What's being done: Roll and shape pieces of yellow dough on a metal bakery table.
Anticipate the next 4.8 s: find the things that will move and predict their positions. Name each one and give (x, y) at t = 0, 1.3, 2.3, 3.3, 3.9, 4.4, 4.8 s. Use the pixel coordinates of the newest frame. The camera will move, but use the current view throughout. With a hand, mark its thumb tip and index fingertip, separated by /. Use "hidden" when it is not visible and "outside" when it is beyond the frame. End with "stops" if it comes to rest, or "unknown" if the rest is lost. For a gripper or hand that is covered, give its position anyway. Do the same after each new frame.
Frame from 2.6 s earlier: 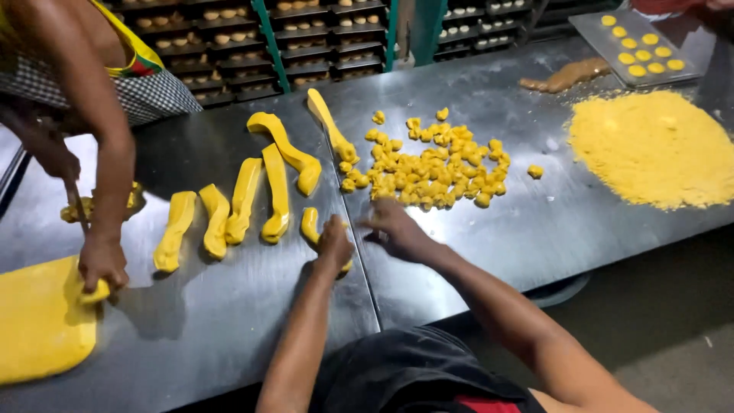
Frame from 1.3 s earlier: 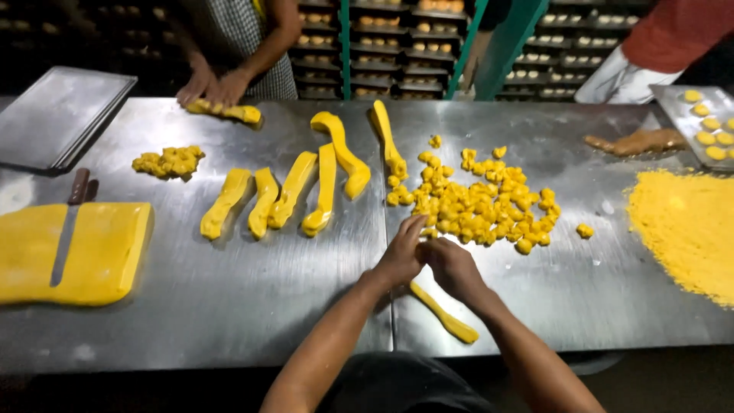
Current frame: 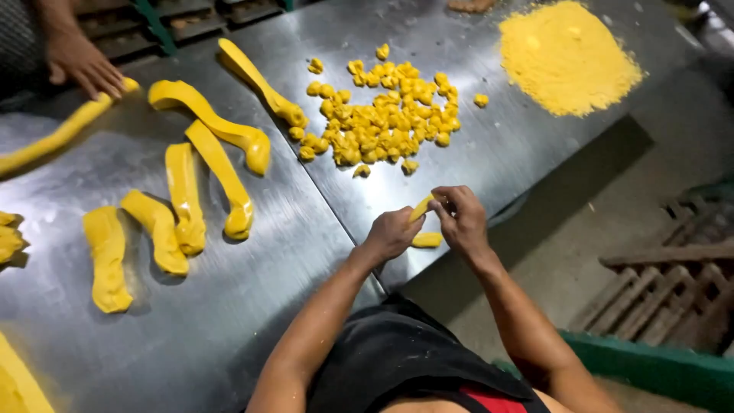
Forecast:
left hand: (420, 222)/(414, 224) (477, 176)/(472, 177) (440, 196)/(436, 192) (452, 181)/(449, 180) (373, 202)/(364, 172) (428, 187)/(422, 184) (405, 194)/(389, 177)
right hand: (433, 202)/(436, 191) (487, 154)/(474, 155) (447, 174)/(437, 178) (450, 164)/(439, 166) (400, 217)/(396, 201) (423, 165)/(413, 171) (472, 213)/(465, 207)

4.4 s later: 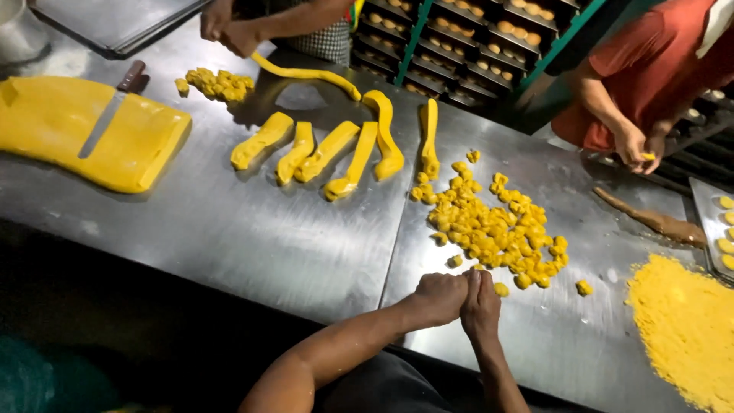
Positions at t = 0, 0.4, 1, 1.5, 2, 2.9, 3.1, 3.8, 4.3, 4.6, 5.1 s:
short yellow dough rope: hidden hidden hidden hidden (461, 280) (467, 294) (475, 296) (407, 294) (337, 215) hidden hidden
left hand: (463, 295)/(461, 291) (445, 296)/(446, 273) (470, 296)/(462, 295) (387, 249)/(385, 253) (463, 292)/(457, 286) (466, 304)/(466, 286) (469, 306)/(456, 301) (405, 299)/(404, 295) (333, 214)/(332, 215) (321, 176)/(320, 175) (334, 193)/(326, 183)
right hand: (473, 274)/(463, 275) (477, 342)/(477, 335) (473, 267)/(461, 268) (407, 292)/(412, 303) (477, 276)/(478, 272) (471, 297)/(477, 285) (487, 294)/(489, 290) (453, 352)/(451, 341) (403, 325)/(399, 302) (377, 290)/(376, 276) (352, 165)/(355, 153)

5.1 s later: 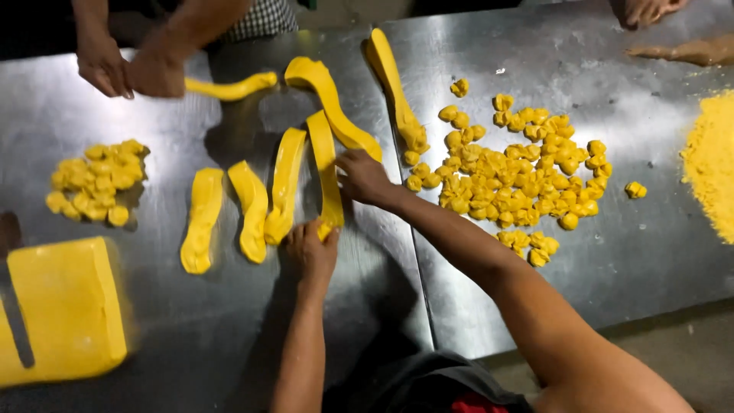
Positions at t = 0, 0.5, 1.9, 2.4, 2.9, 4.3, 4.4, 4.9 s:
long yellow dough strip: (327, 174) (331, 190) (481, 361) (477, 321) (474, 347) (471, 315) (462, 318) (451, 309)
left hand: (335, 228)/(321, 220) (345, 232)/(323, 214) (415, 333)/(382, 302) (398, 372)/(364, 345) (366, 325)/(344, 298) (492, 331)/(462, 293) (484, 342)/(463, 305) (446, 330)/(441, 291)
right hand: (338, 180)/(334, 162) (319, 154)/(318, 141) (533, 339)/(558, 304) (565, 359)/(590, 333) (579, 303)/(598, 275) (591, 321)/(609, 300) (599, 328)/(603, 309) (525, 338)/(530, 318)

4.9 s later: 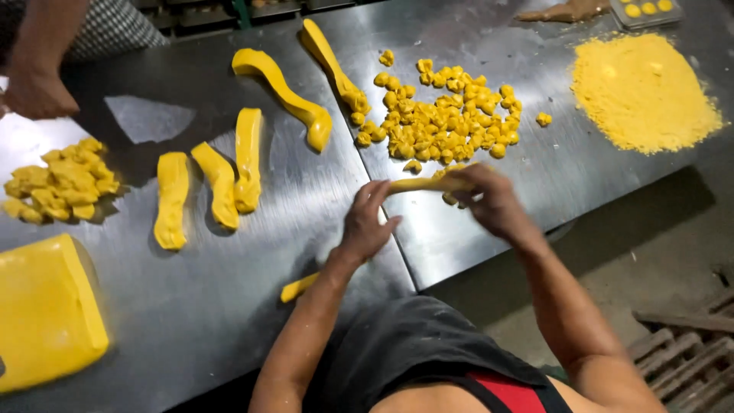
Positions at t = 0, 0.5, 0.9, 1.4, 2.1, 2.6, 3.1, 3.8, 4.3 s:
long yellow dough strip: (392, 188) (346, 212) (366, 213) (365, 221) (358, 252) (358, 207) (344, 269) (355, 251) (370, 233)
left hand: (396, 215)/(384, 183) (417, 201)/(398, 207) (417, 178)/(406, 183) (409, 184)/(403, 190) (378, 204)/(361, 212) (410, 201)/(400, 202) (412, 190)/(406, 201) (399, 208)/(395, 210) (392, 183)/(389, 182)
right hand: (452, 193)/(451, 174) (415, 196)/(414, 181) (416, 167)/(417, 158) (413, 170)/(413, 183) (408, 185)/(404, 177) (423, 191)/(422, 181) (418, 180)/(419, 193) (409, 191)/(415, 184) (411, 230)/(406, 228)

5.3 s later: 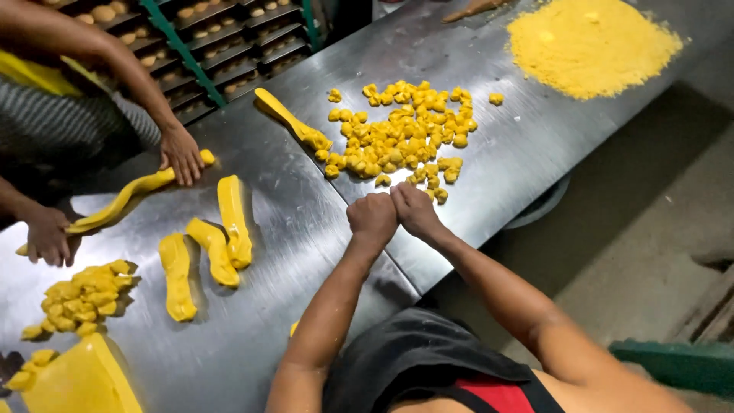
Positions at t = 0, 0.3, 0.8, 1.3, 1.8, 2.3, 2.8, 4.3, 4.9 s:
long yellow dough strip: (295, 328) (359, 277) (315, 312) (337, 286) (374, 272) (367, 265) (370, 269) (368, 261) (308, 326)
left hand: (388, 201)/(386, 208) (343, 231)/(333, 214) (422, 200)/(418, 200) (373, 203)/(365, 191) (427, 198)/(419, 206) (360, 214)/(357, 213) (401, 215)/(399, 220) (361, 212)/(359, 214) (386, 230)/(382, 227)
right hand: (392, 188)/(396, 196) (348, 246)/(345, 233) (416, 187)/(416, 183) (423, 227)/(418, 222) (438, 173)/(428, 165) (384, 247)/(378, 243) (402, 192)/(401, 184) (388, 240)/(382, 244) (384, 209)/(381, 203)

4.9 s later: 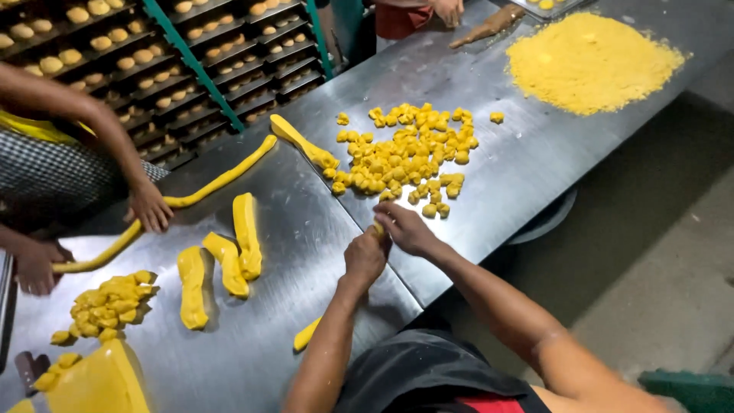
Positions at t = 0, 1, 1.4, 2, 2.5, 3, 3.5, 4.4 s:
long yellow dough strip: (310, 332) (337, 320) (337, 304) (313, 327) (322, 329) (335, 326) (340, 297) (376, 284)
left hand: (383, 240)/(380, 237) (387, 244)/(383, 244) (333, 252)/(320, 241) (384, 236)/(381, 240) (348, 267)/(331, 253) (387, 243)/(385, 248) (328, 267)/(322, 253) (356, 258)/(351, 253)
right hand: (378, 219)/(375, 213) (378, 229)/(376, 222) (341, 237)/(344, 230) (372, 228)/(368, 223) (372, 250)/(366, 235) (377, 237)/(373, 231) (337, 280)/(333, 271) (395, 325)/(410, 318)

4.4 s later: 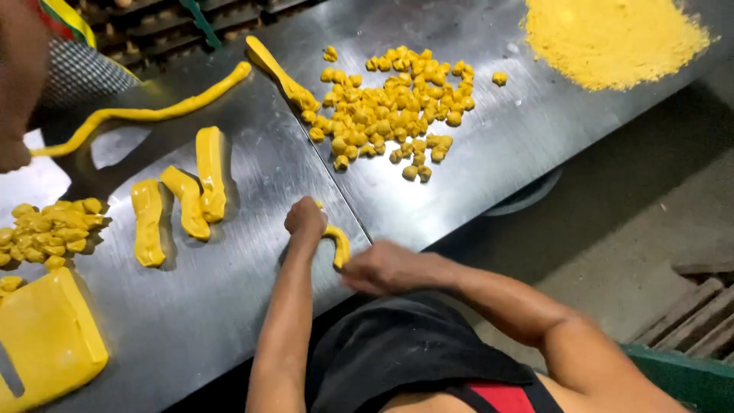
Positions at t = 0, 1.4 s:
long yellow dough strip: (339, 242) (356, 198)
left hand: (322, 214)/(318, 208) (359, 205)/(359, 211)
right hand: (348, 290)/(364, 285) (369, 181)/(375, 174)

